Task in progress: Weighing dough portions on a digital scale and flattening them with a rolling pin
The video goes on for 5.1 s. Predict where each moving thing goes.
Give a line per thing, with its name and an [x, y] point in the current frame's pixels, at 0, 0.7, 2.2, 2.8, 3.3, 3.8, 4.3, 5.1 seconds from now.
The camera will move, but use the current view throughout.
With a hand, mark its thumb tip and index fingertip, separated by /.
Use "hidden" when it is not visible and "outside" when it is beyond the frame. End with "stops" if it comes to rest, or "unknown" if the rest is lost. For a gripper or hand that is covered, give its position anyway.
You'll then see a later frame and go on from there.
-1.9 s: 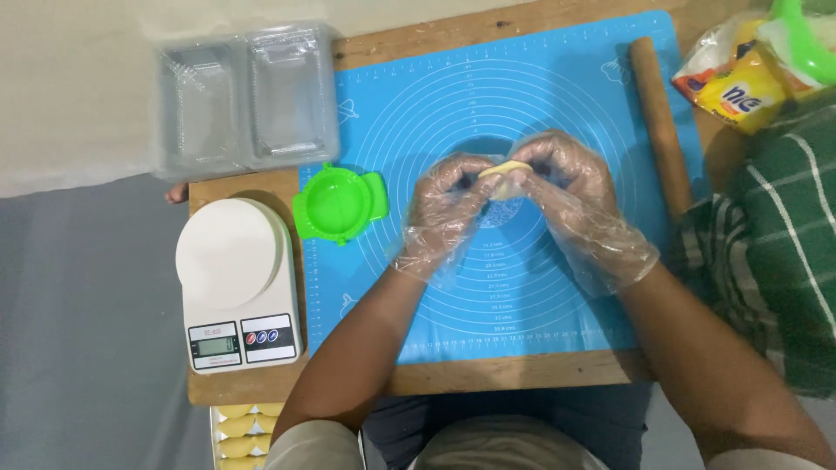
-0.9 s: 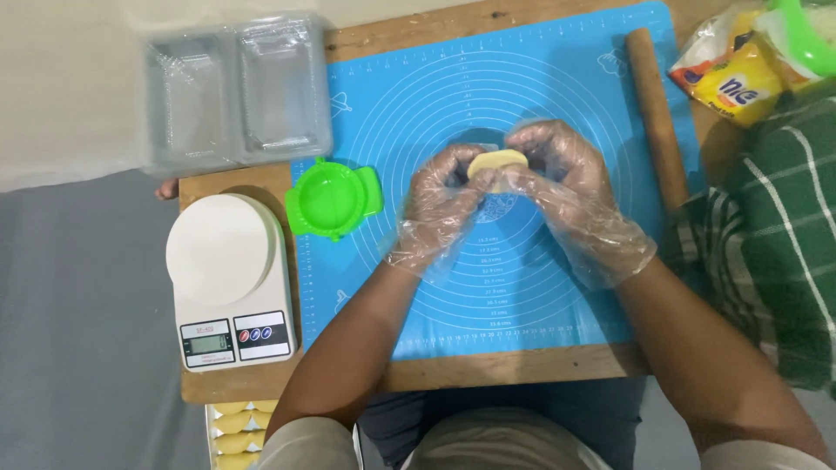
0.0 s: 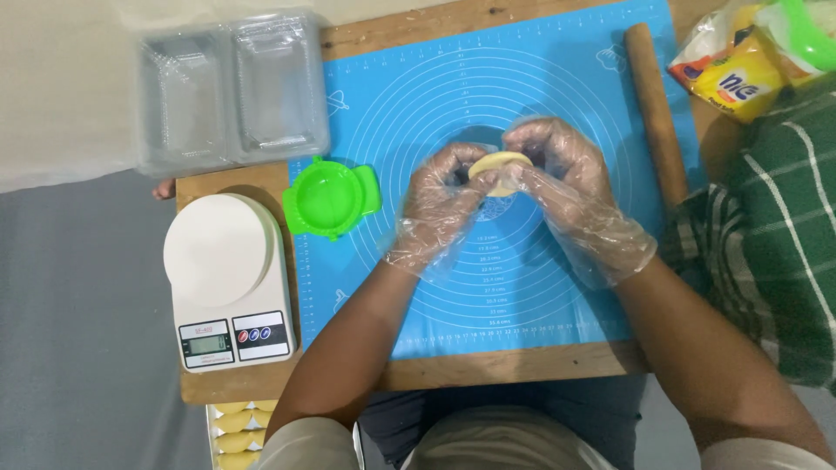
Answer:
left hand: [500, 169]/[491, 150] [496, 158]/[489, 141] [492, 165]/[485, 154] [503, 173]/[493, 162] [487, 160]/[479, 152] [497, 163]/[489, 163] [506, 178]/[497, 172] [498, 167]/[489, 156]

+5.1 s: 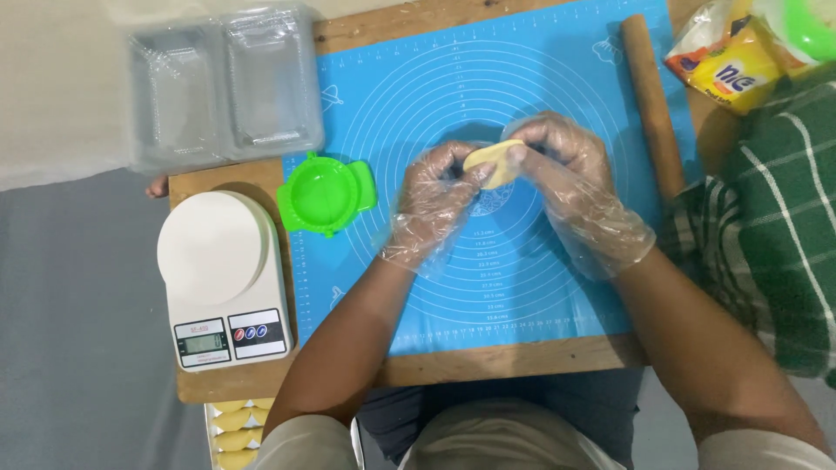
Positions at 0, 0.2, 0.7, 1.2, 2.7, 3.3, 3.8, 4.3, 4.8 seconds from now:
left hand: [494, 161]/[485, 150] [490, 157]/[482, 146] [486, 151]/[477, 129] [477, 146]/[473, 142] [490, 157]/[473, 136] [499, 167]/[488, 148] [495, 160]/[484, 142] [480, 151]/[468, 134] [492, 153]/[481, 139]
right hand: [501, 151]/[499, 147] [495, 160]/[498, 144] [491, 166]/[494, 157] [487, 167]/[493, 156] [498, 161]/[499, 147] [498, 153]/[498, 148] [498, 155]/[497, 143] [498, 152]/[501, 146] [491, 160]/[498, 144]

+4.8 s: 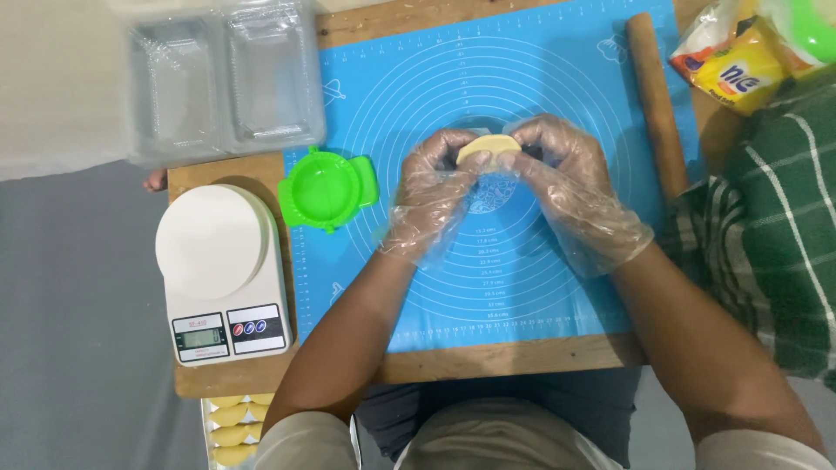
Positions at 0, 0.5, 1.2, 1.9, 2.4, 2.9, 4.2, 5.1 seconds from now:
pale yellow dough piece: [490, 151] [497, 162] [497, 150] [484, 174] [483, 181] hidden [485, 179] [476, 180]
wooden rolling pin: [657, 107] [657, 107] [657, 107] [657, 107] [657, 107] [657, 107] [664, 114] [472, 148]
left hand: [498, 150]/[486, 135] [502, 158]/[488, 134] [494, 151]/[479, 126] [449, 159]/[439, 170] [473, 133]/[455, 73] [555, 144]/[555, 84] [502, 115]/[490, 57] [423, 146]/[420, 142]
right hand: [496, 157]/[504, 141] [501, 149]/[506, 148] [504, 155]/[508, 142] [493, 160]/[501, 139] [547, 109]/[552, 105] [623, 81]/[627, 73] [629, 109]/[686, 60] [516, 142]/[520, 117]

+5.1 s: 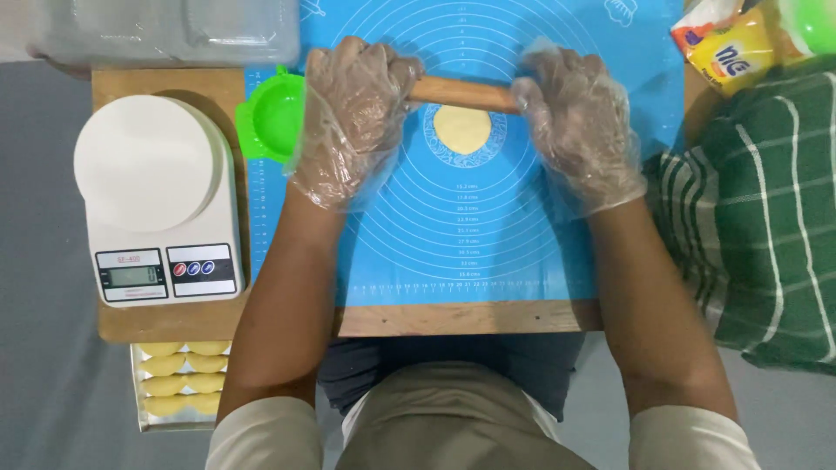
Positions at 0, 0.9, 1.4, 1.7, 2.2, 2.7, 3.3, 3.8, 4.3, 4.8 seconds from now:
wooden rolling pin: [464, 94] [462, 118] [467, 153] [468, 174] [476, 143] [472, 101] [470, 107] [476, 145] [466, 188] [470, 126]
left hand: [409, 85]/[407, 80] [426, 110]/[407, 55] [390, 161]/[417, 126] [408, 174]/[399, 168] [430, 165]/[431, 115] [436, 73]/[414, 32] [438, 128]/[428, 86] [396, 164]/[428, 120] [386, 187]/[369, 165] [416, 126]/[414, 79]
right hand: [514, 90]/[521, 63] [517, 109]/[535, 48] [522, 162]/[522, 109] [518, 188]/[522, 151] [527, 153]/[528, 115] [513, 57]/outside [515, 53]/outside [510, 158]/[541, 86] [513, 238]/[534, 172] [533, 119]/[531, 65]

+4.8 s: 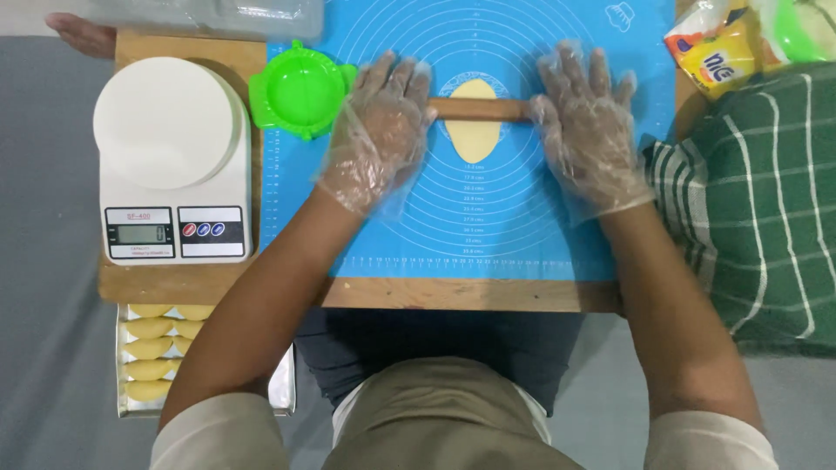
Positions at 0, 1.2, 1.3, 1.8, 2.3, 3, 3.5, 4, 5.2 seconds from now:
wooden rolling pin: [482, 110] [482, 157] [484, 154] [499, 95] [493, 137] [487, 153] [485, 92] [482, 63] [496, 172]
left hand: [431, 107]/[432, 64] [414, 149]/[431, 121] [427, 140]/[417, 142] [465, 87]/[459, 48] [442, 133]/[451, 104] [434, 144]/[421, 138] [445, 54]/[436, 12] [446, 80]/[435, 47] [432, 177]/[448, 154]
right hand: [541, 107]/[541, 56] [536, 186]/[539, 142] [537, 180]/[541, 140] [551, 77]/[559, 25] [532, 187]/[558, 122] [552, 195]/[555, 148] [533, 70]/[547, 13] [550, 5]/outside [541, 190]/[541, 152]

